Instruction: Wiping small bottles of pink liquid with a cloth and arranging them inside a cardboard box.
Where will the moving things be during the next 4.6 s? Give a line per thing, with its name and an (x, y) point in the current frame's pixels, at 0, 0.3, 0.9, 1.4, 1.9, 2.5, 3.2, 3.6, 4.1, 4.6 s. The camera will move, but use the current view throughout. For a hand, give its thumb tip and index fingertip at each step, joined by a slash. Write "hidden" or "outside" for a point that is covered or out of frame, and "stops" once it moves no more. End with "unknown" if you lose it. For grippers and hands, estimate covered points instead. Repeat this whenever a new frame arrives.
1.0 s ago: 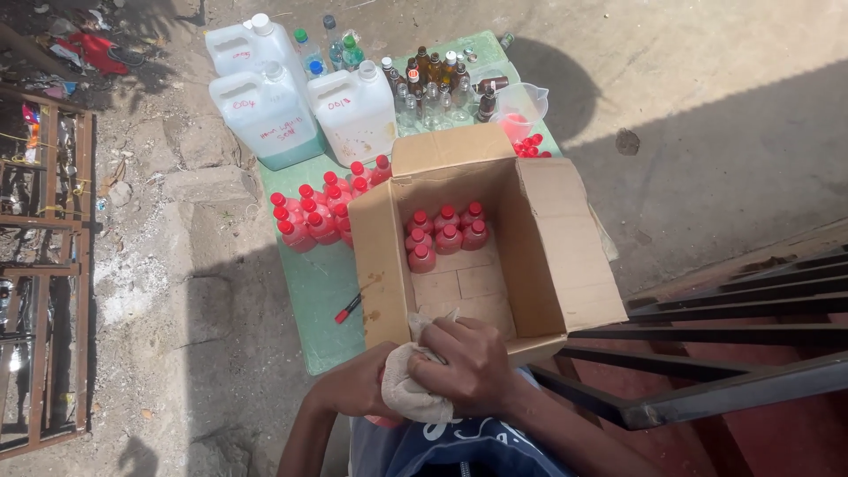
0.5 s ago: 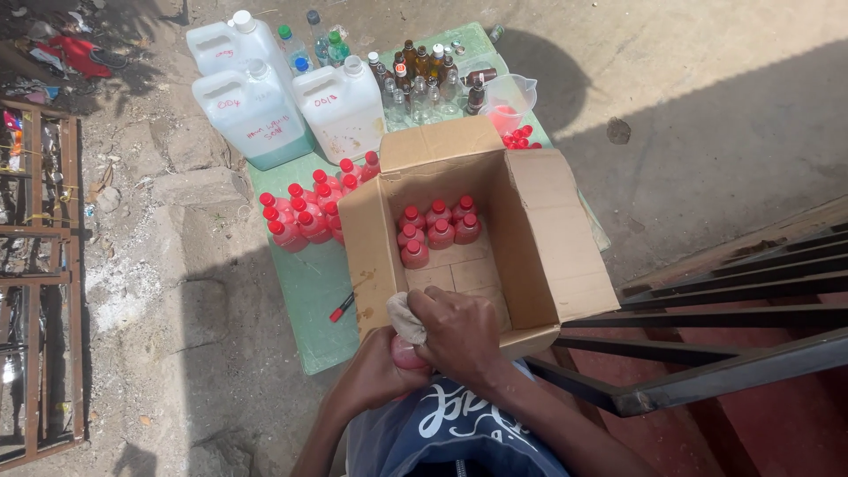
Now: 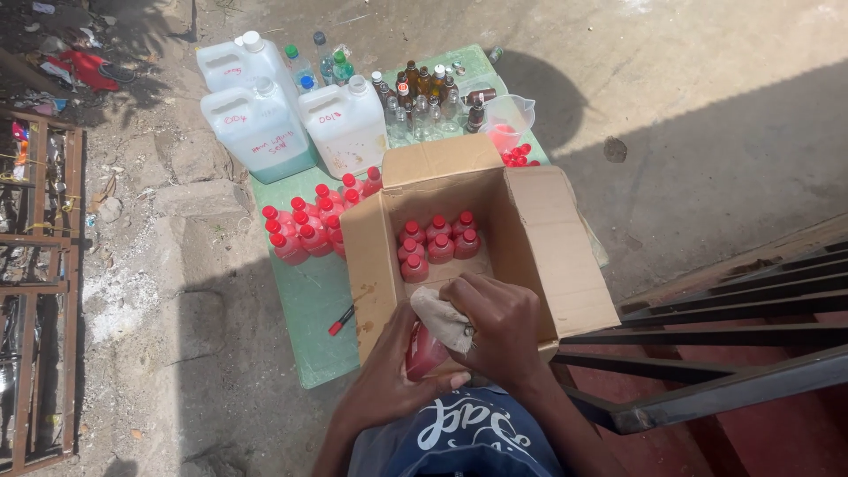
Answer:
beige wiping cloth: (441, 318) (439, 379) (481, 286) (487, 266) (456, 245) (436, 248) (434, 290) (449, 308) (474, 311) (485, 294)
small red-capped bottle of pink liquid: (425, 351) (433, 346) (447, 336) (454, 291) (448, 264) (433, 268) (439, 263) stops
left hand: (468, 373)/(441, 298) (439, 430)/(459, 368) (467, 357)/(430, 323) (429, 339)/(368, 294) (422, 370)/(387, 322) (419, 368)/(386, 319) (372, 319)/(364, 310) (321, 289)/(329, 293) (343, 238)/(326, 223) (313, 248)/(302, 234)
right hand: (436, 307)/(451, 307) (424, 368)/(434, 358) (466, 285)/(483, 295) (470, 274)/(495, 274) (452, 257)/(470, 248) (432, 259)/(445, 250) (422, 333)/(435, 279) (446, 331)/(443, 303) (466, 324)/(471, 297) (470, 306)/(483, 290)

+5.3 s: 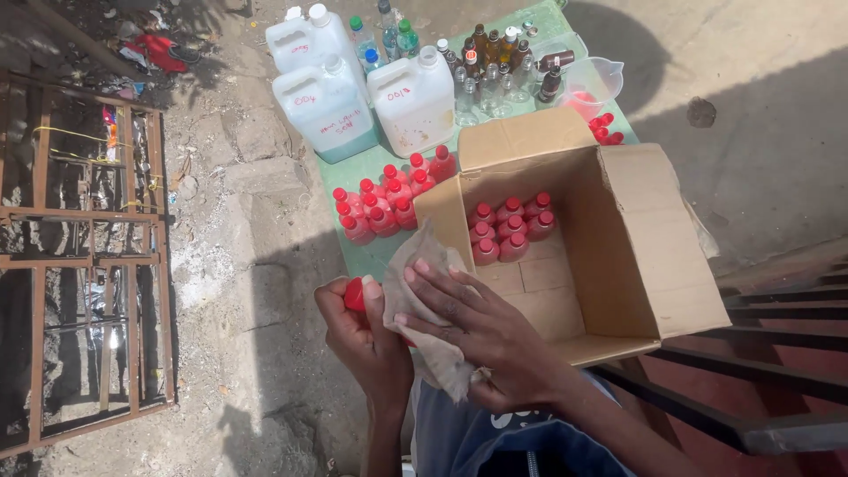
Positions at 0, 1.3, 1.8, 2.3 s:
beige wiping cloth: (427, 305) (510, 357) (590, 325) (526, 345)
small red-capped bottle of pink liquid: (387, 313) (470, 332) (525, 366) (510, 365)
left hand: (358, 284)/(361, 296) (410, 294)/(413, 299) (456, 302)/(460, 310) (450, 307)/(457, 314)
right hand: (443, 362)/(410, 304) (519, 391)/(499, 349) (597, 348)/(560, 307) (546, 369)/(517, 341)

